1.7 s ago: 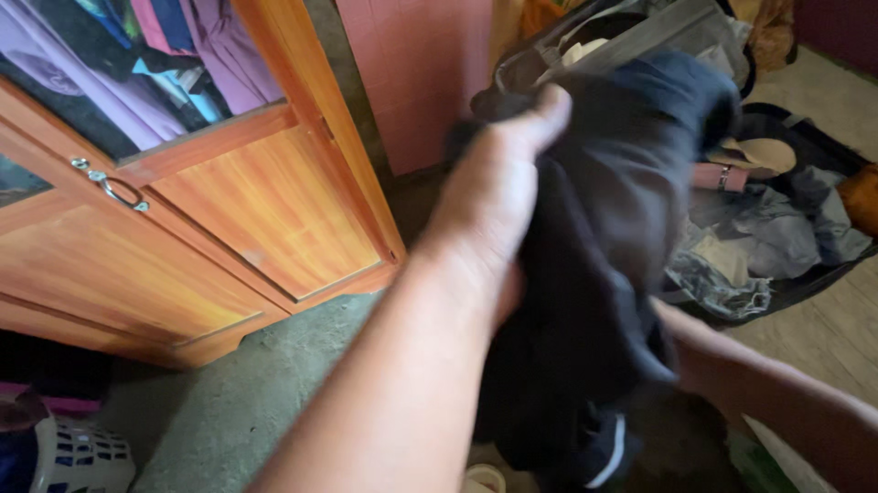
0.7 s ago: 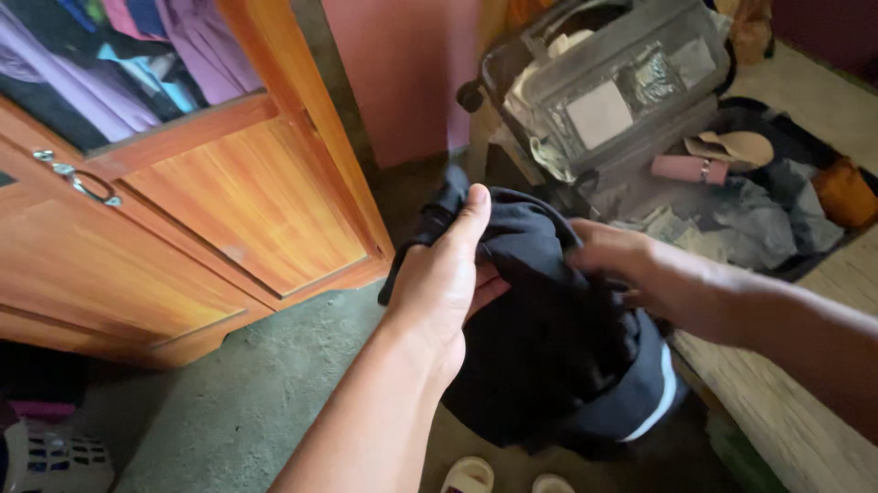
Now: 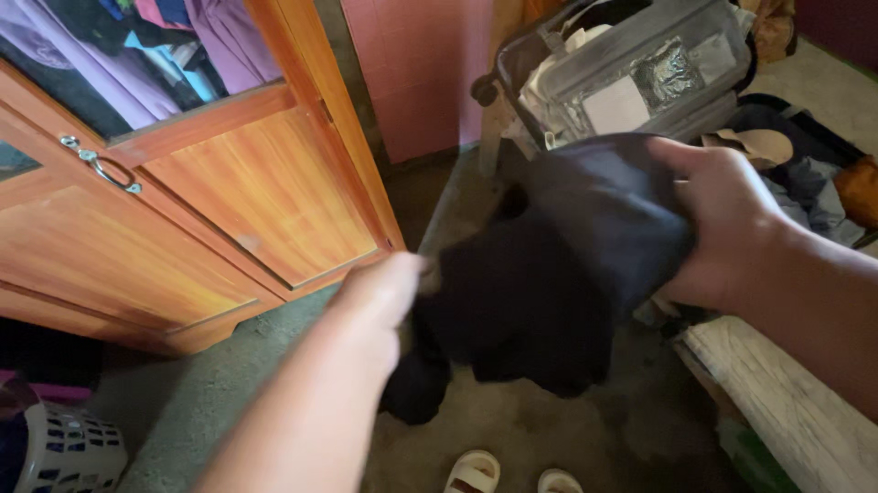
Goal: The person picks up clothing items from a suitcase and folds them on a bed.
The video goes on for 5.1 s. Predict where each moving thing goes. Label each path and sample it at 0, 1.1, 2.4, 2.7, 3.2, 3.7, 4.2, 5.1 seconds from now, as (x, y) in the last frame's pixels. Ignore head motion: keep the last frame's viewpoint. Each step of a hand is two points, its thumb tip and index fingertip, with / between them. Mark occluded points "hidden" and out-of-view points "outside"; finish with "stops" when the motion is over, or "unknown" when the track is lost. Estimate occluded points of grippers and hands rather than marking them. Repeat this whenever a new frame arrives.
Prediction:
black trousers: (549, 267) (536, 314) (524, 294) (534, 292) (526, 285) (556, 303) (590, 303) (557, 238)
left hand: (417, 245)/(414, 240) (450, 220)/(437, 241) (472, 196)/(485, 232) (516, 347)/(486, 325) (508, 214)/(479, 233) (568, 144)/(540, 178) (588, 210)/(561, 242) (462, 195)/(480, 190)
right hand: (659, 147)/(601, 165) (613, 227)/(600, 229) (579, 203)/(540, 210) (570, 161)/(529, 195) (646, 226)/(644, 229) (566, 259)/(549, 263) (658, 199)/(621, 216) (660, 240)/(635, 233)

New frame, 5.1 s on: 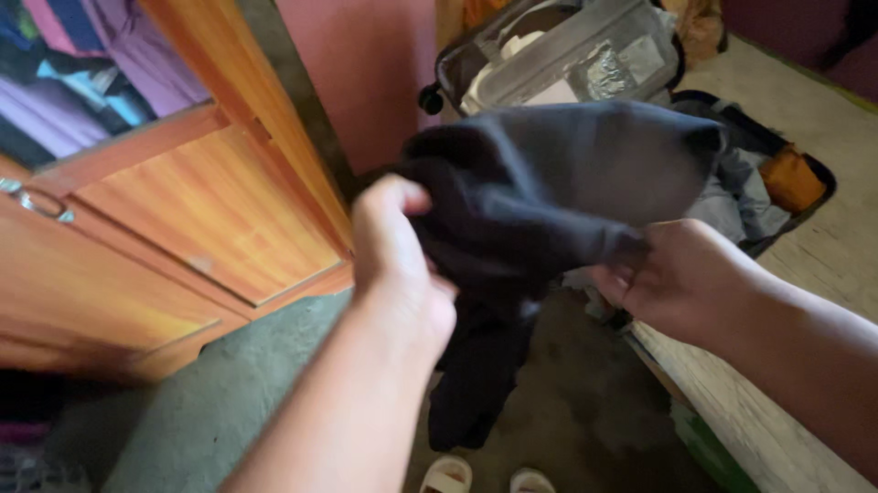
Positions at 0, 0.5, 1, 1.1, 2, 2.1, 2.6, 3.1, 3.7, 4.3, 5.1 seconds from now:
black trousers: (528, 226) (603, 294) (574, 253) (576, 253) (575, 231) (581, 222) (537, 255) (575, 226) (534, 249) (553, 228) (559, 244)
left hand: (428, 190)/(446, 183) (526, 184)/(556, 184) (465, 327)/(467, 319) (456, 323)/(459, 317) (450, 81)/(475, 50) (463, 70)/(495, 47) (410, 112)/(440, 95) (534, 231)/(528, 177) (500, 10)/(522, 82) (486, 43)/(530, 78) (499, 232)/(490, 203)
right hand: (629, 221)/(605, 215) (636, 197)/(603, 194) (728, 142)/(704, 133) (720, 148)/(695, 136) (695, 226)/(655, 225) (676, 222)/(657, 234) (644, 127)/(604, 164) (624, 124)/(583, 129) (628, 113)/(606, 138) (620, 185)/(632, 156) (654, 89)/(589, 86)

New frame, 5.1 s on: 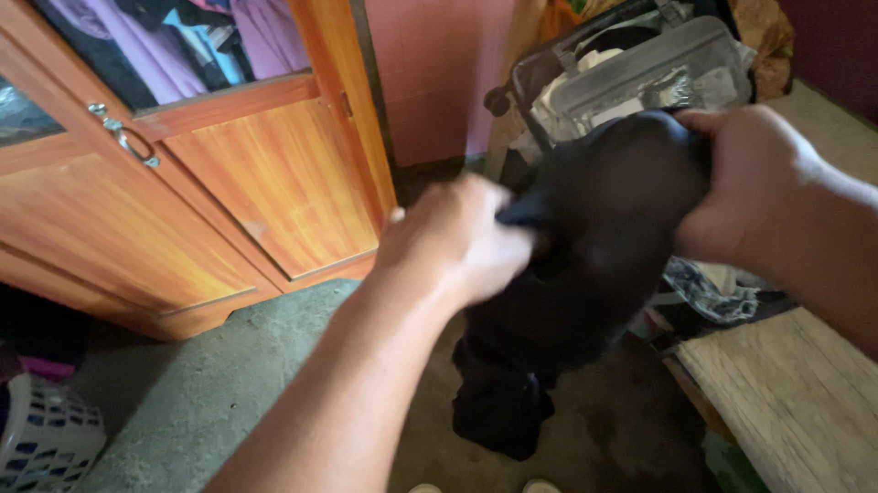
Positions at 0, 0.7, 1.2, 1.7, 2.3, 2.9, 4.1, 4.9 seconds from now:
black trousers: (583, 260) (507, 242) (540, 229) (569, 262) (566, 242) (557, 260) (560, 306) (494, 266)
left hand: (527, 241)/(520, 214) (423, 133)/(472, 122) (422, 136)/(432, 92) (540, 237)/(518, 214) (491, 216)/(485, 168) (468, 189)/(446, 159) (489, 286)/(446, 245) (435, 141)/(473, 156)
right hand: (694, 121)/(629, 113) (563, 196)/(555, 163) (649, 107)/(594, 114) (652, 112)/(594, 126) (641, 128)/(581, 136) (631, 162)/(575, 170) (588, 172)/(567, 195) (546, 337)/(530, 269)

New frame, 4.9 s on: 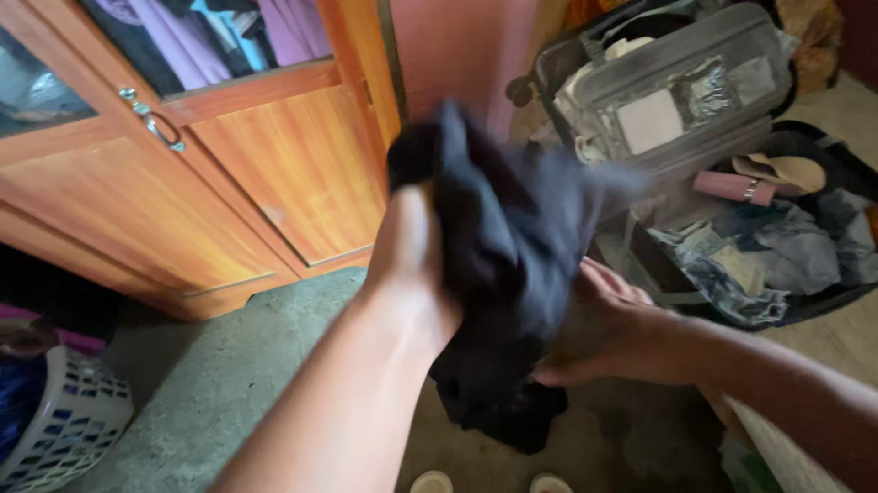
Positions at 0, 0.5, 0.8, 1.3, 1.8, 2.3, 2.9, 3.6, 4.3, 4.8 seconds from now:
black trousers: (508, 267) (496, 310) (500, 302) (493, 345) (527, 297) (490, 302) (521, 289) (534, 277) (485, 276) (497, 263)
left hand: (452, 140)/(490, 155) (439, 322)/(427, 284) (480, 337)/(459, 324) (428, 184)/(446, 207) (489, 429)/(464, 293) (430, 174)/(460, 190) (471, 81)/(476, 100) (398, 140)/(370, 171) (296, 147)/(313, 138) (295, 145)/(300, 134)
right hand: (559, 341)/(545, 271) (550, 201)/(529, 240) (563, 163)/(548, 204) (529, 328)/(541, 319) (588, 165)/(558, 188) (561, 231)/(557, 253) (515, 297)/(523, 283) (695, 162)/(681, 183) (694, 180)/(655, 186) (738, 140)/(714, 130)

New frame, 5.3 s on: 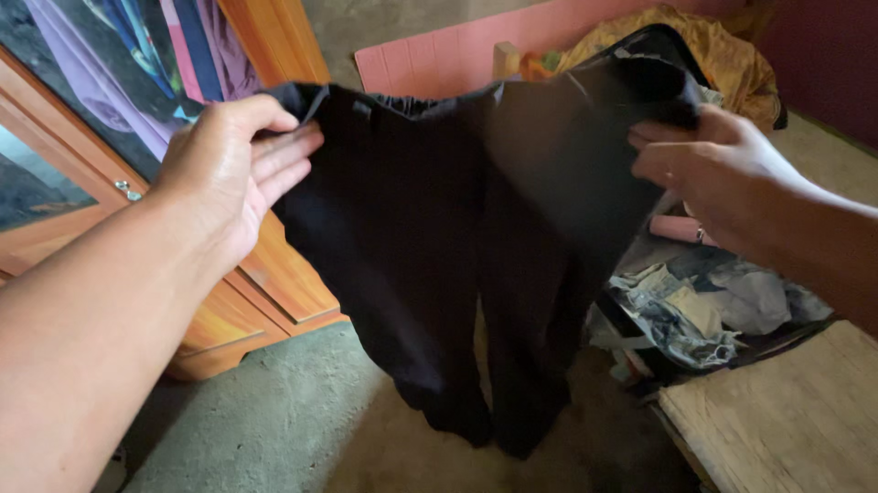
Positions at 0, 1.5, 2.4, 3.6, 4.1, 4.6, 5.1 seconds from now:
black trousers: (473, 240) (460, 307) (468, 258) (514, 288) (503, 288) (530, 284) (537, 255)
left hand: (283, 122)/(287, 115) (334, 224)/(319, 211) (356, 174)/(331, 123) (500, 188)/(464, 184) (521, 155)/(512, 183) (491, 227)/(518, 172) (507, 176)/(478, 120)
right hand: (648, 154)/(647, 145) (619, 208)/(636, 206) (633, 200)/(668, 144) (566, 165)/(546, 197) (515, 234)/(515, 194) (609, 216)/(609, 168) (683, 196)/(678, 148)

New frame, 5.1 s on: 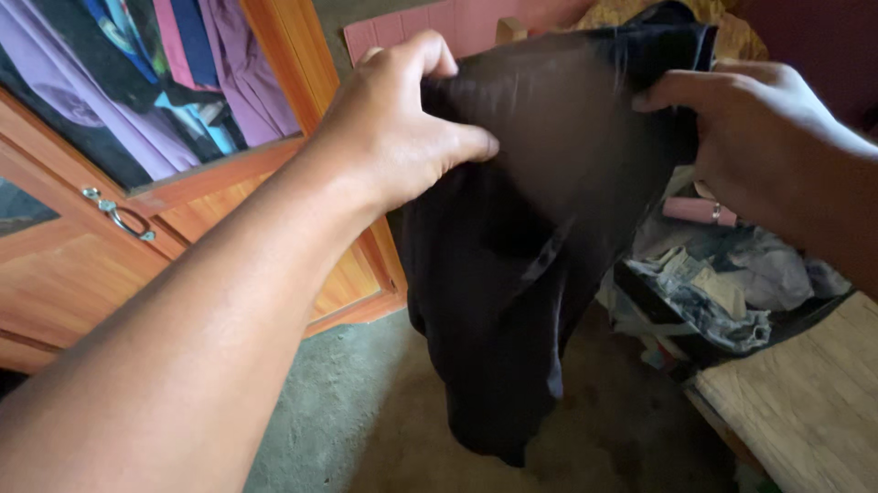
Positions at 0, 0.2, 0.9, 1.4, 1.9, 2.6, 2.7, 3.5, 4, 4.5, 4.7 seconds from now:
black trousers: (521, 233) (504, 256) (481, 214) (452, 272) (510, 293) (457, 278) (441, 289) (509, 294) (529, 249) (560, 310) (526, 291)
left hand: (482, 153)/(446, 96) (477, 191)/(425, 68) (422, 44)/(421, 70) (254, 41)/(264, 105) (420, 252)/(435, 249) (350, 133)/(407, 158) (341, 163)/(399, 182) (414, 163)/(438, 199) (353, 177)/(453, 177) (426, 211)/(442, 221) (411, 185)/(444, 202)
right hand: (663, 157)/(654, 107) (637, 183)/(623, 145) (574, 295)/(583, 268) (511, 208)/(473, 229) (543, 135)/(517, 143) (571, 209)/(496, 285) (549, 250)/(518, 289) (603, 192)/(548, 231) (662, 112)/(613, 136) (672, 194)/(654, 193) (703, 178)/(669, 201)

